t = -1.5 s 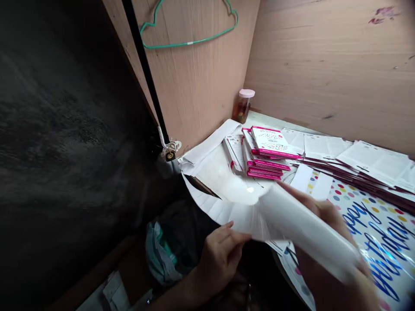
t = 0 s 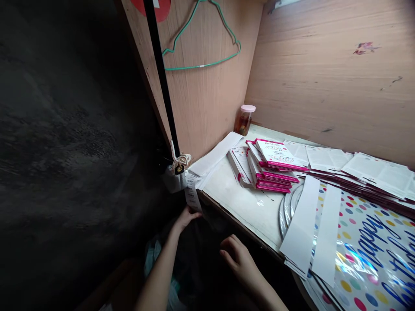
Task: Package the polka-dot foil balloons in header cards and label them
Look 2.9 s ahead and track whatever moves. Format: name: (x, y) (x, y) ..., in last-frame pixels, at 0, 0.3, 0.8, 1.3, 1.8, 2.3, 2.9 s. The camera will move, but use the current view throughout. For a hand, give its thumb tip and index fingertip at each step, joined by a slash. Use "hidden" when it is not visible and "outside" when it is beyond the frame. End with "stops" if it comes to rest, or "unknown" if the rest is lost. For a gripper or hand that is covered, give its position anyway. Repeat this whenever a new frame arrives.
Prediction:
barcode label backing strip: (193, 199) (203, 227) (219, 242) (245, 260) (229, 222) (225, 223) (223, 203)
left hand: (203, 214)/(197, 203) (200, 249)/(205, 238) (214, 245)/(218, 239) (265, 264)/(262, 262) (238, 221)/(241, 217) (232, 217)/(237, 218) (228, 192)/(230, 193)
right hand: (222, 252)/(220, 249) (216, 269)/(212, 256) (254, 271)/(249, 260) (266, 243)/(262, 241) (247, 231)/(249, 231) (253, 238)/(245, 233) (215, 260)/(228, 261)

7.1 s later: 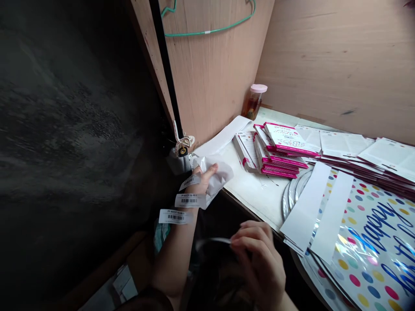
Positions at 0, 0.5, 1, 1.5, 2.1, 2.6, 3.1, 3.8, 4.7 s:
barcode label backing strip: hidden (214, 176) (195, 162) stops
white paper strip: (333, 215) (333, 215) (333, 215) outside outside stops
white paper strip: hidden hidden hidden hidden (330, 207) (389, 240) (357, 213) (354, 202) (354, 202)
white paper strip: hidden hidden hidden hidden hidden hidden (414, 245) outside (404, 226)
barcode sticker: hidden (190, 188) (235, 196) (273, 203) (288, 201) (324, 215) (313, 212) (358, 223) (338, 233)
barcode sticker: hidden (187, 210) (231, 215) (267, 219) (284, 218) (318, 230) (311, 230) (349, 239) (333, 251)
barcode sticker: hidden (171, 226) (218, 224) (254, 222) (265, 217) (295, 223) (293, 228) (327, 231) (310, 245)
barcode sticker: (214, 243) (167, 240) hidden hidden (260, 221) (286, 226) (284, 232) (319, 234) (302, 247)
right hand: (232, 239)/(228, 241) (225, 233)/(240, 224) (389, 249)/(381, 240) (406, 280)/(402, 256) (346, 210)/(338, 223) (409, 239)/(392, 255) outside/(408, 259) outside outside

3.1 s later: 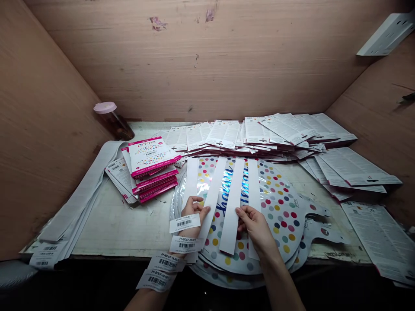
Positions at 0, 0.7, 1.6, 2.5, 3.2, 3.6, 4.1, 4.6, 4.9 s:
white paper strip: (233, 206) (234, 212) (227, 195) (229, 185) stops
white paper strip: hidden hidden (239, 206) (246, 210) (245, 209) (250, 208) (251, 210) (245, 196) (241, 188)
white paper strip: hidden hidden hidden hidden hidden hidden (273, 213) (293, 213) (292, 201)
barcode sticker: (185, 223) (197, 224) (199, 234) hidden (210, 219) (210, 223) (217, 221) (211, 228) (205, 234)
barcode sticker: (185, 244) (190, 249) (195, 259) hidden (203, 241) (206, 246) (214, 243) hidden hidden
barcode sticker: (167, 262) (171, 262) (174, 277) hidden (184, 252) (186, 257) (195, 253) hidden hidden
barcode sticker: (156, 280) (161, 278) (164, 292) hidden (174, 267) (176, 272) (184, 266) hidden hidden
left hand: (212, 206)/(204, 202) (233, 214)/(233, 216) (227, 213)/(225, 208) (245, 215)/(237, 208) (245, 215)/(244, 211) (245, 214)/(243, 209) (248, 210)/(244, 203) unknown
right hand: (235, 206)/(236, 214) (240, 214)/(240, 217) (243, 214)/(242, 222) (257, 210)/(253, 213) (253, 213)/(248, 213) (254, 210)/(248, 209) (272, 208)/(271, 212) (287, 212)/(290, 214) (364, 191)/(365, 177)

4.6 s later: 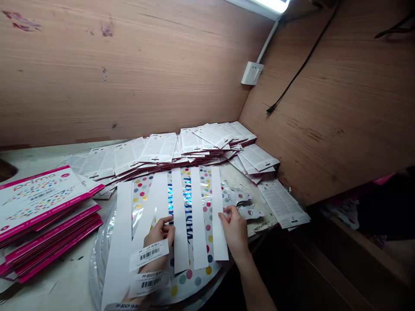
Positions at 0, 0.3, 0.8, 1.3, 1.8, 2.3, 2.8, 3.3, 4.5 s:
white paper strip: (181, 211) (177, 201) stops
white paper strip: (219, 213) (217, 202) stops
stack of pink and white header cards: (259, 158) (258, 157) (262, 156) (264, 220) (198, 209) (206, 234) (212, 259) (212, 247) (221, 199)
barcode sticker: (143, 268) (132, 282) (139, 280) (181, 249) (144, 256) (129, 277) (139, 281) (148, 284) (192, 216)
barcode sticker: hidden hidden hidden (173, 283) (141, 291) outside outside outside (180, 231)
barcode sticker: hidden hidden hidden (143, 293) hidden hidden hidden outside (164, 246)
right hand: (222, 211)/(225, 212) (265, 175)/(263, 166) (273, 163)/(266, 159) (303, 226)/(292, 214) (280, 226)/(278, 209) (286, 223)/(278, 207) (255, 249)/(240, 236) (227, 251)/(235, 224) (215, 169)/(219, 165)

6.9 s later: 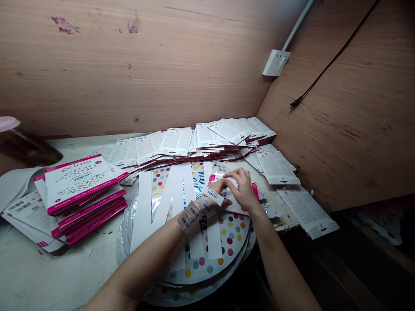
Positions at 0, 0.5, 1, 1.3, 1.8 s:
white paper strip: (230, 186) (234, 188) (231, 189) (232, 188) (235, 194)
barcode sticker: (213, 195) (205, 204) stops
right hand: (225, 179)/(223, 179) (237, 183)/(234, 187) unknown

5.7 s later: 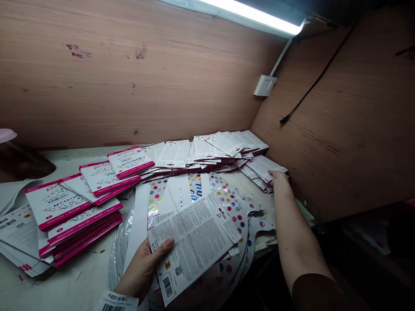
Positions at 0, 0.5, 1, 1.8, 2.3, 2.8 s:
printed header cards: (193, 244) (200, 239) (224, 236) (236, 252) (248, 263) (241, 277)
small bunch of header cards: hidden (291, 173) (277, 194) (232, 260) (239, 278) outside
barcode sticker: (117, 303) (128, 299) (146, 295) outside outside hidden
barcode sticker: hidden hidden (138, 303) outside outside hidden
left hand: (177, 238)/(172, 229) (185, 234)/(182, 224) (193, 244)/(200, 239) (208, 269)/(204, 251) (211, 276)/(206, 263) (195, 282)/(198, 281)

